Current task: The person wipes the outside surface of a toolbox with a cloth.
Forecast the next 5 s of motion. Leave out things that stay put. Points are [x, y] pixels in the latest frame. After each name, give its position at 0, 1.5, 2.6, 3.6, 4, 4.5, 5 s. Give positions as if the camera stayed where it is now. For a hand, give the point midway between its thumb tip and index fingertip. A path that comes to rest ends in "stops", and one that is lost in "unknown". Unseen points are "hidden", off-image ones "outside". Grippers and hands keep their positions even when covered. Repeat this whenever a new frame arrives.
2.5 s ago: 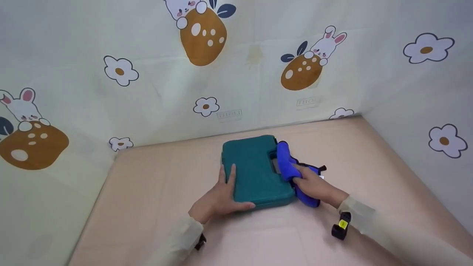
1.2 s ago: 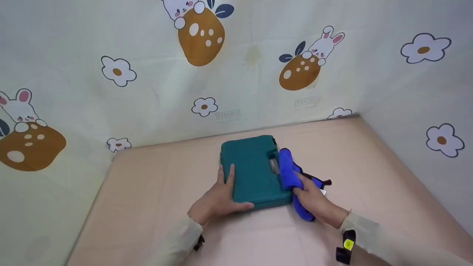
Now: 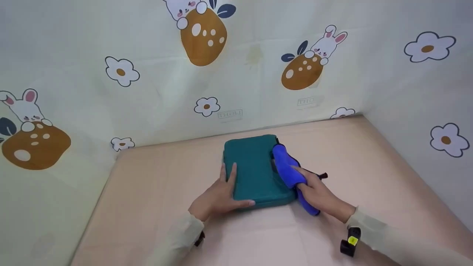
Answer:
blue cleaning cloth: [293, 177] [249, 212] [249, 212] [272, 211] [283, 208] [294, 206] [303, 203]
right hand: [289, 176] [242, 235] [243, 234] [266, 232] [278, 227] [291, 221] [299, 216]

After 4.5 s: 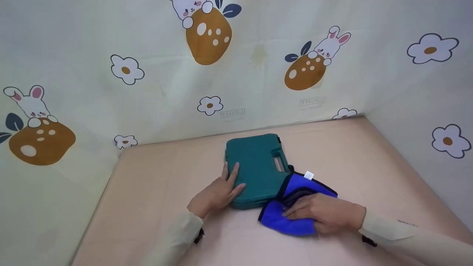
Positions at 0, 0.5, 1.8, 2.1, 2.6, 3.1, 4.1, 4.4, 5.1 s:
teal plastic toolbox: [259, 170] [259, 170] [259, 170] [259, 170] [260, 170] [260, 170] [261, 161] [256, 162] [232, 167]
blue cleaning cloth: [296, 205] [305, 202] [339, 156] [342, 157] [337, 159] [336, 159] [339, 158] [335, 157] [331, 159]
left hand: [239, 176] [239, 176] [271, 161] [284, 159] [287, 163] [289, 163] [270, 140] [255, 136] [205, 154]
right hand: [293, 220] [301, 215] [344, 152] [346, 153] [342, 154] [342, 155] [345, 153] [342, 153] [338, 155]

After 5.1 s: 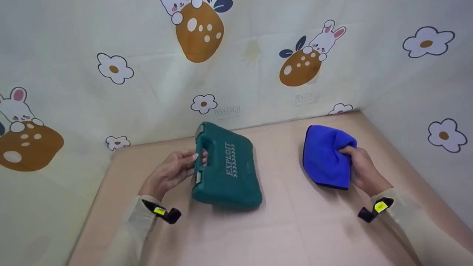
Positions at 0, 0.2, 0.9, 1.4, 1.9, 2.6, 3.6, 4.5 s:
teal plastic toolbox: [228, 167] [231, 171] [260, 173] stops
blue cleaning cloth: [328, 156] [323, 157] [313, 155] [292, 151] [282, 153] [280, 153] [275, 145] [272, 143]
left hand: [199, 155] [200, 166] [227, 176] [254, 179] [250, 188] [245, 189] stops
right hand: [334, 152] [329, 152] [316, 150] [292, 144] [276, 155] [273, 154] [267, 147] [264, 144]

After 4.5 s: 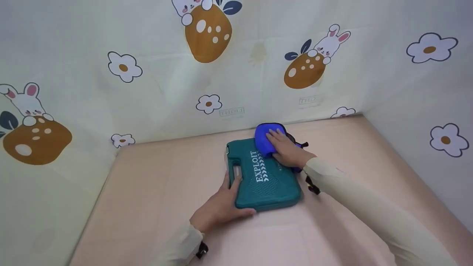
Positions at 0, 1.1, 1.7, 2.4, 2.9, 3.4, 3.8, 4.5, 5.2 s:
blue cleaning cloth: [276, 144] [263, 141] [249, 144] [241, 146] [238, 151] [236, 156] [235, 158] [235, 165] [236, 163]
right hand: [267, 145] [251, 148] [236, 150] [227, 154] unknown

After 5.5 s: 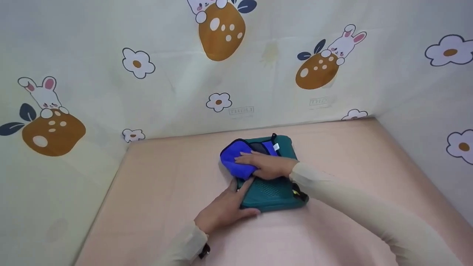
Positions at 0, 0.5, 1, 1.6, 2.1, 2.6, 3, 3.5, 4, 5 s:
blue cleaning cloth: [246, 157] [253, 149] [261, 145] [261, 147] [262, 149] [264, 154] [267, 160] [270, 165] [273, 162] hidden
right hand: [240, 168] [245, 157] [252, 151] [255, 156] [257, 158] [260, 163] [262, 170] [267, 175] [271, 171] unknown

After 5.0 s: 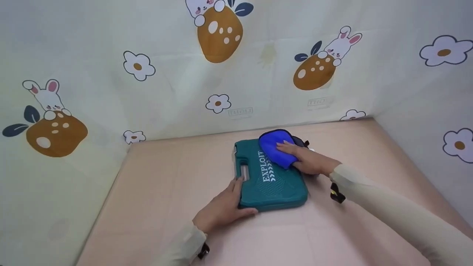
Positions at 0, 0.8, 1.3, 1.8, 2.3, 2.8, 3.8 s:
blue cleaning cloth: hidden [289, 171] [288, 180] [285, 187] [278, 190] [264, 193] [258, 194]

